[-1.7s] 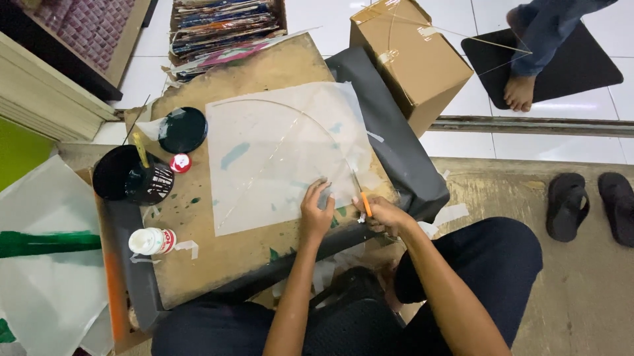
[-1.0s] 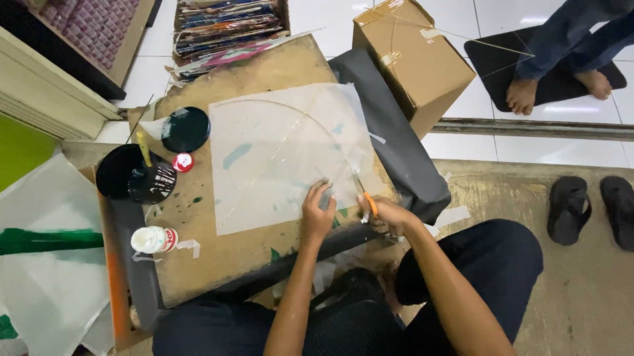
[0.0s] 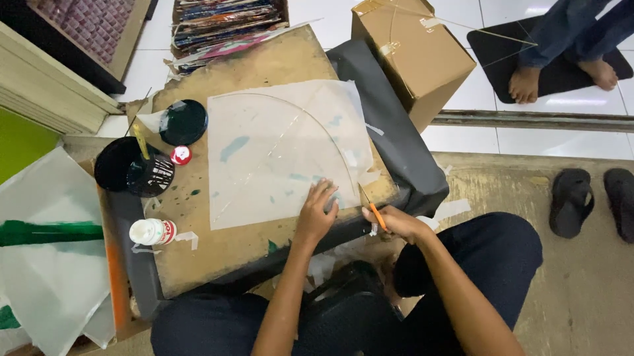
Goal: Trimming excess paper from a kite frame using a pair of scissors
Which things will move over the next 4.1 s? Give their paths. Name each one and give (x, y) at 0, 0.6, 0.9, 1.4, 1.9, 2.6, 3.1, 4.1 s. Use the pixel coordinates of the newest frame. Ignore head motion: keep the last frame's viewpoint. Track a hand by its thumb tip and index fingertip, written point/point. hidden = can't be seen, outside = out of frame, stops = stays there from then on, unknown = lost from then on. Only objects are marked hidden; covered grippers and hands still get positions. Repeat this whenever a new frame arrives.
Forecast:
left hand: (337, 201)/(338, 186) (332, 180)/(335, 172) (321, 187)/(323, 177) stops
right hand: (358, 212)/(375, 232) (362, 220)/(382, 233) (359, 216)/(376, 231) (352, 214)/(369, 227) (359, 210)/(370, 223) (356, 199)/(362, 213) (359, 210)/(367, 220) (364, 210)/(367, 221)

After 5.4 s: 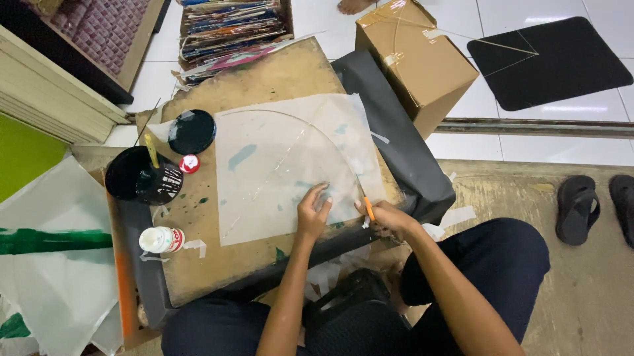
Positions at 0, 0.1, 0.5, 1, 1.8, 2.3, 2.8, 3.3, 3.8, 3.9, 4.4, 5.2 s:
orange-handled scissors: (366, 200) (366, 199) (367, 199) (365, 195) (363, 195) (363, 191) (367, 199) (369, 211) stops
white paper kite with frame: (293, 168) (294, 168) (293, 168) (293, 168) (293, 168) (294, 170) (294, 174) (294, 182) stops
left hand: (330, 198)/(328, 186) (331, 198)/(328, 185) (330, 197)/(328, 185) (331, 197)/(328, 186) (331, 198)/(329, 186) (332, 200)/(329, 188) (332, 205)/(329, 193) (332, 215)/(329, 202) (334, 201)/(332, 190) (335, 203)/(332, 191) (335, 207)/(331, 194) (335, 210)/(332, 197)
right hand: (353, 204)/(366, 223) (351, 203)/(365, 222) (351, 202)/(367, 221) (352, 197)/(365, 217) (348, 194)/(362, 214) (350, 194)/(362, 212) (354, 201)/(369, 217) (353, 211)/(367, 227) (354, 216)/(369, 237) (355, 217)/(370, 237) (354, 214)/(368, 233) (353, 216)/(365, 238)

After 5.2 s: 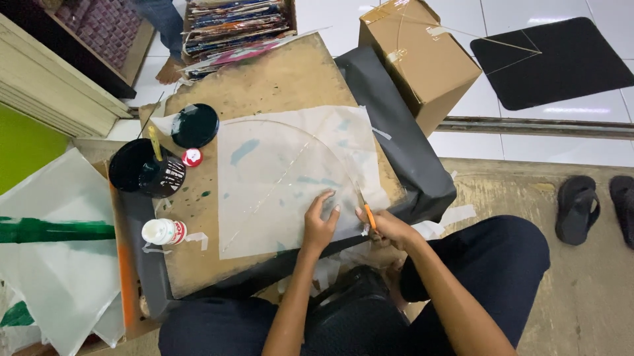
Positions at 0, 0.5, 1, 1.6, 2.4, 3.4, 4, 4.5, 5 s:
left hand: (337, 205)/(334, 192) (338, 207)/(336, 195) (339, 209)/(336, 196) (337, 209)/(334, 196) (333, 209)/(331, 197) (339, 214)/(336, 200) (333, 201)/(329, 191) (345, 190)/(343, 179) (346, 194)/(345, 183)

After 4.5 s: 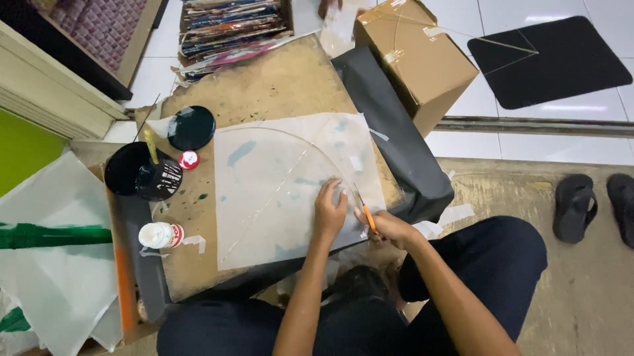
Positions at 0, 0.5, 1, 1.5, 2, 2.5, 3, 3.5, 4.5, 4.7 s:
left hand: (342, 191)/(341, 180) (344, 195)/(343, 184) (343, 197)/(341, 186) (343, 198)/(342, 187) (343, 197)/(342, 186) (345, 201)/(343, 189) (345, 202)/(342, 191) (344, 206)/(341, 194) (336, 197)/(334, 187) (336, 197)/(334, 187)

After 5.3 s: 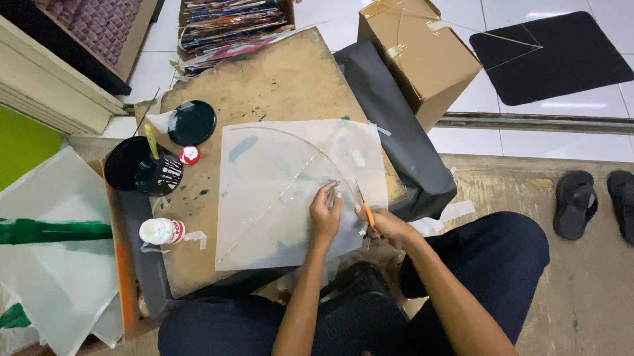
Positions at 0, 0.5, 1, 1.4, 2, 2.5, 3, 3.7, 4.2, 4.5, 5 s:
white paper kite with frame: (299, 193) (298, 196) (298, 200) (298, 200) (298, 202) (298, 205) stops
left hand: (340, 193)/(336, 183) (341, 197)/(338, 186) (332, 189)/(329, 180) (335, 189)/(332, 181) (336, 194)/(334, 185) (338, 199)/(335, 189) (325, 186)/(318, 176) (335, 187)/(329, 175) stops
right hand: (353, 209)/(364, 230) (349, 203)/(361, 227) (350, 203)/(363, 227) (351, 208)/(361, 229) (347, 205)/(357, 227) (347, 203)/(355, 225) (349, 202)/(360, 227) (347, 201)/(361, 223) stops

